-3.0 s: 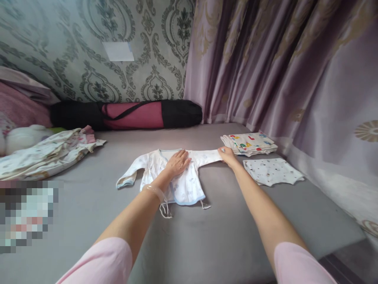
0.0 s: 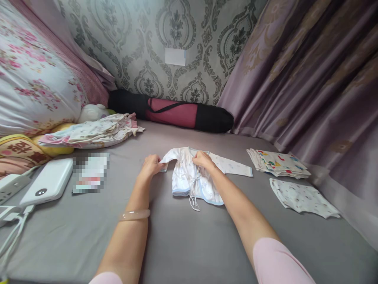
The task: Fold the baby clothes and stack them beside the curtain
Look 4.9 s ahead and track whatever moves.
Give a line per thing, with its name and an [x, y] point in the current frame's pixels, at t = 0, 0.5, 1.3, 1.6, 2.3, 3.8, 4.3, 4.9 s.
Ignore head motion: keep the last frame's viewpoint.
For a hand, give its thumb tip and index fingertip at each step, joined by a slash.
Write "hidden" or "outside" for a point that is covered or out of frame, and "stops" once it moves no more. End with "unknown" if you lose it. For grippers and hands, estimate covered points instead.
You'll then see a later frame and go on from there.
left hand: [164, 164]/[161, 164] [151, 160]/[151, 154] unknown
right hand: [195, 159]/[195, 160] [190, 155]/[185, 153] [180, 156]/[184, 149] [180, 156]/[182, 149] [181, 156]/[182, 149] [203, 190]/[202, 186] [209, 186]/[206, 178] [207, 176]/[207, 170]

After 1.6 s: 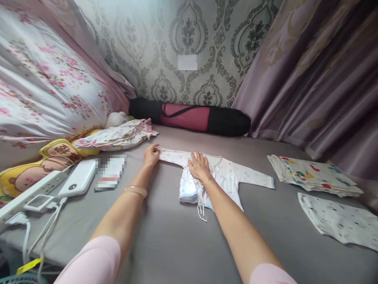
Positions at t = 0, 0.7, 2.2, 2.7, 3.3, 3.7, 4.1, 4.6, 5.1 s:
left hand: [160, 152]/[160, 145] [190, 161]/[191, 157] [177, 195]/[180, 188] [177, 195]/[180, 181] [196, 188]/[196, 191] [210, 184]/[208, 188] [219, 204]/[219, 202] [226, 249]/[229, 247] [185, 196]/[175, 190]
right hand: [189, 161]/[192, 154] [191, 160]/[192, 153] [212, 199]/[211, 194] [218, 195]/[215, 187] [216, 184]/[217, 178] [218, 180]/[219, 175] [211, 183]/[212, 178] [204, 189]/[203, 185] [236, 204]/[237, 202]

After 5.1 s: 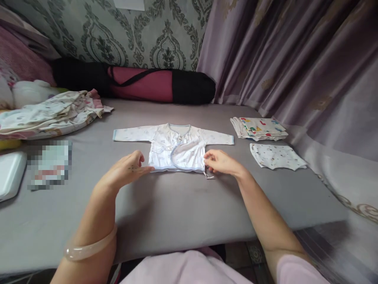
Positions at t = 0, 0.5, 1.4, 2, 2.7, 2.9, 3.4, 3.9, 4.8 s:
left hand: [154, 167]/[144, 164] [154, 168]/[152, 165] [144, 175]/[155, 174] [173, 138]/[179, 139] [176, 141]/[180, 143] [182, 137]/[179, 146] [181, 140]/[179, 141] [175, 141]/[175, 138] [174, 140]/[175, 139]
right hand: [204, 162]/[204, 161] [204, 169]/[202, 162] [208, 174]/[196, 175] [189, 135]/[184, 135] [186, 138]/[183, 138] [187, 135]/[184, 135] [186, 132]/[184, 130] [186, 135]/[183, 130] [185, 134]/[182, 134]

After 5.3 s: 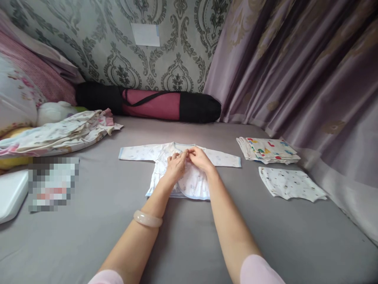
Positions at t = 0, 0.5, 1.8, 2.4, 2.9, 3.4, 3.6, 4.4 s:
left hand: [181, 164]/[188, 152] [185, 164]/[189, 162] [193, 169]/[190, 157] [189, 168]/[189, 158] [192, 169]/[189, 159] [192, 180]/[188, 164] [179, 189]/[177, 170] [154, 188]/[149, 191]
right hand: [190, 154]/[187, 152] [196, 149]/[193, 149] [192, 154]/[195, 147] [195, 159]/[195, 150] [204, 205]/[198, 187] [200, 184]/[195, 181] [190, 167]/[193, 157] [179, 224]/[176, 205]

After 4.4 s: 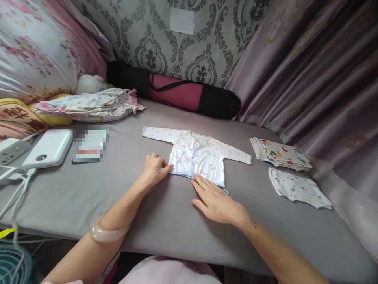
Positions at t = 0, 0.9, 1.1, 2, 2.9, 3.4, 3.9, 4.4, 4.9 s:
left hand: [172, 166]/[167, 168] [164, 167]/[165, 164] [164, 167]/[165, 164] [162, 164]/[163, 166] [170, 165]/[177, 164] [170, 166]/[176, 164] [172, 165]/[177, 162] [173, 165]/[176, 163] [174, 167]/[177, 164]
right hand: [194, 198]/[190, 183] [178, 149]/[183, 139] [178, 149]/[180, 144] [160, 189]/[164, 170] unknown

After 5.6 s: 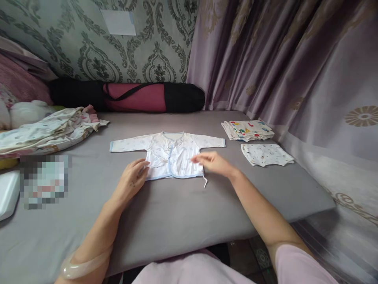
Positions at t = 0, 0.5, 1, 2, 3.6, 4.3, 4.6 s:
left hand: [147, 168]/[150, 165] [161, 153]/[161, 150] [194, 148]/[194, 140] unknown
right hand: [198, 159]/[192, 161] [222, 143]/[223, 140] unknown

